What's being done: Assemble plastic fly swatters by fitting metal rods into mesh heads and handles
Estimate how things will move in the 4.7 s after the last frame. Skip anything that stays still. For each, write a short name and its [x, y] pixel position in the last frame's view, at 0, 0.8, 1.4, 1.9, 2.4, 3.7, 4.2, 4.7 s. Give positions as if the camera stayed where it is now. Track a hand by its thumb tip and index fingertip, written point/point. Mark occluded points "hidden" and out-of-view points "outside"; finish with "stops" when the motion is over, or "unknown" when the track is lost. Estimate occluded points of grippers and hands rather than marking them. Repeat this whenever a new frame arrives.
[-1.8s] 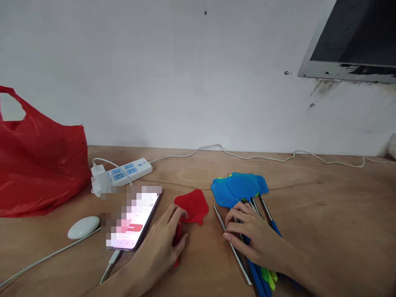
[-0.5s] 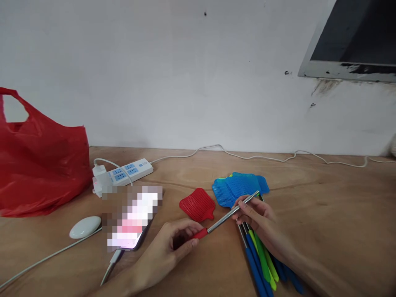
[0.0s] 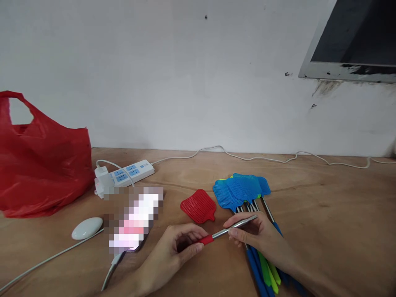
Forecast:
red mesh swatter head: [199, 206] [199, 206] [199, 220] [206, 238] [200, 235] [196, 220] [196, 219] [194, 214]
red swatter handle: [199, 244] [243, 252] [278, 265] [278, 267] [282, 272] [302, 282] [299, 286] [299, 284]
telescopic metal rod: [228, 229] [255, 213] [256, 219] [253, 220] [249, 226] [250, 246] [247, 254] [246, 248]
left hand: [207, 244]/[210, 240] [201, 236]/[208, 228] [197, 239]/[197, 208] [203, 266]/[203, 219] [195, 262]/[197, 218] [198, 234]/[193, 203] [202, 240]/[195, 202] [189, 214]/[187, 194]
right hand: [227, 230]/[224, 228] [256, 196]/[249, 211] [247, 198]/[248, 218] [242, 202]/[246, 224] [236, 208]/[238, 227] [231, 233]/[230, 260] [228, 242]/[227, 267] [228, 238]/[227, 262]

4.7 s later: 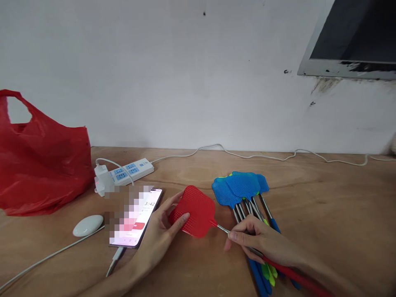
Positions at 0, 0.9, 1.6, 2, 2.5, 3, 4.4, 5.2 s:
red mesh swatter head: [194, 211] [193, 213] [196, 217] [197, 215] [245, 183] [258, 188] [262, 182] [231, 183]
red swatter handle: [296, 277] [295, 286] hidden hidden [231, 262] [196, 246] [183, 249] [182, 239]
telescopic metal rod: [244, 243] [236, 240] [236, 243] [234, 240] [239, 223] [221, 224] [216, 223] [206, 215]
left hand: [189, 211]/[187, 192] [192, 211]/[186, 196] [197, 215]/[188, 198] [196, 215]/[188, 195] [187, 203]/[189, 199] [213, 247]/[203, 256] [205, 240]/[204, 256] [200, 225]/[200, 234]
right hand: [227, 234]/[226, 258] [222, 240]/[252, 248] [222, 241]/[243, 255] [221, 235]/[236, 261] [238, 201]/[238, 209] [234, 214]/[230, 211] [248, 194]/[248, 202] [241, 202]/[237, 207]

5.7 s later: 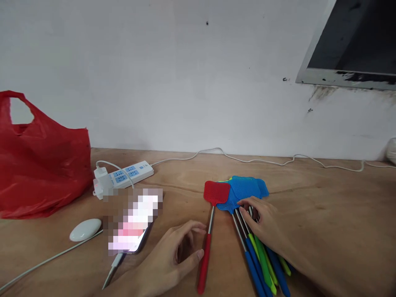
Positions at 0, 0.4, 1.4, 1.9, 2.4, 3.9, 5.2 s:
red swatter handle: [205, 264] [216, 270] [241, 260] stops
telescopic metal rod: [211, 221] [217, 227] [222, 220] stops
blue mesh swatter head: [257, 188] [257, 188] [257, 188] [259, 189] [260, 168] [206, 222] [194, 214]
blue swatter handle: [280, 237] [280, 237] [280, 237] [283, 248] [284, 235] [287, 278] [284, 278]
telescopic metal rod: [267, 212] [267, 212] [267, 212] [267, 212] [270, 195] [249, 247] [249, 233]
left hand: [203, 252]/[206, 235] [184, 263]/[199, 266] [183, 247]/[192, 255] [184, 247]/[193, 256] [184, 248]/[194, 258] [195, 221]/[195, 241] [184, 205]/[176, 219]
right hand: [241, 208]/[237, 208] [242, 221]/[222, 214] [255, 205]/[252, 204] [267, 208]/[263, 203] [263, 193]/[268, 189] [227, 239]/[247, 260] [233, 221]/[250, 241]

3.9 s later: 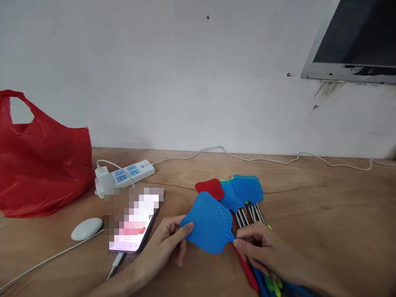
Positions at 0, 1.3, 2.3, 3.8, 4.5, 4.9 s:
blue mesh swatter head: [208, 223] [195, 214] [179, 203] stops
blue swatter handle: [297, 289] [291, 289] [265, 274] [201, 246] [191, 242] [197, 249]
telescopic metal rod: [253, 252] [252, 236] [254, 228] [231, 226] [225, 231] [227, 240]
left hand: [197, 221]/[196, 241] [185, 204]/[177, 219] [188, 228]/[188, 228] [203, 246]/[194, 268] [202, 243]/[199, 250] [199, 251]/[197, 261]
right hand: [229, 240]/[250, 262] [236, 222]/[254, 243] [245, 199]/[247, 215] [241, 216]/[235, 218] [234, 235]/[224, 227] [244, 238]/[223, 239]

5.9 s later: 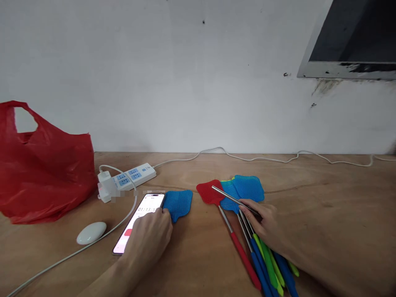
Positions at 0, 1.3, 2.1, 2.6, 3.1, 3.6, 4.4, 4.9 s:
telescopic metal rod: [236, 201] [222, 228] [219, 243] [220, 240] [223, 232] [220, 221] [217, 239] [215, 234]
left hand: [165, 219]/[162, 226] [202, 239]/[198, 250] [211, 250]/[202, 263] [208, 250]/[202, 259] [206, 243]/[197, 259] [202, 236]/[197, 251] [206, 247]/[201, 254] [205, 244]/[201, 254]
right hand: [241, 207]/[235, 205] [239, 224]/[237, 227] [237, 236]/[233, 239] [239, 235]/[234, 233] [245, 220]/[243, 228] [252, 202]/[248, 199] [234, 230]/[234, 233] [235, 223]/[235, 226]

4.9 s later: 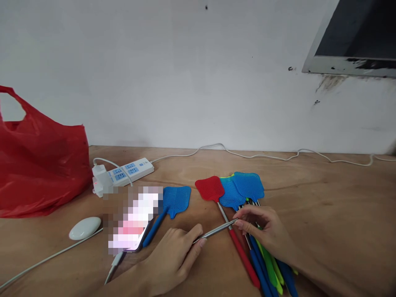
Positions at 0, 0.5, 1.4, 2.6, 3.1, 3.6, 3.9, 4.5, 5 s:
red mesh swatter head: [210, 188] [210, 188] [210, 188] [220, 170] [222, 165] [224, 168] [223, 168] [211, 204] [207, 223]
red swatter handle: [244, 258] [244, 258] [244, 258] [261, 247] [269, 236] [287, 257] [294, 264] [303, 279] hidden
telescopic metal rod: [224, 216] [224, 216] [224, 216] [240, 205] [241, 196] [252, 210] [256, 213] [259, 242] [253, 248]
telescopic metal rod: [214, 231] [212, 236] [193, 247] [202, 248] stops
left hand: [203, 241]/[199, 251] [205, 245]/[199, 255] [200, 239]/[189, 249] [204, 244]/[198, 251] [203, 245]/[199, 250] [203, 244]/[199, 250] [204, 244]/[199, 250] [185, 206]/[192, 222] [197, 216]/[194, 240]
right hand: [234, 220]/[234, 223] [232, 227]/[231, 228] [235, 227]/[233, 229] [241, 212]/[241, 214] [246, 203]/[244, 195] [246, 199]/[236, 196] [248, 200]/[237, 200] [238, 223]/[237, 242] [234, 241]/[251, 260]

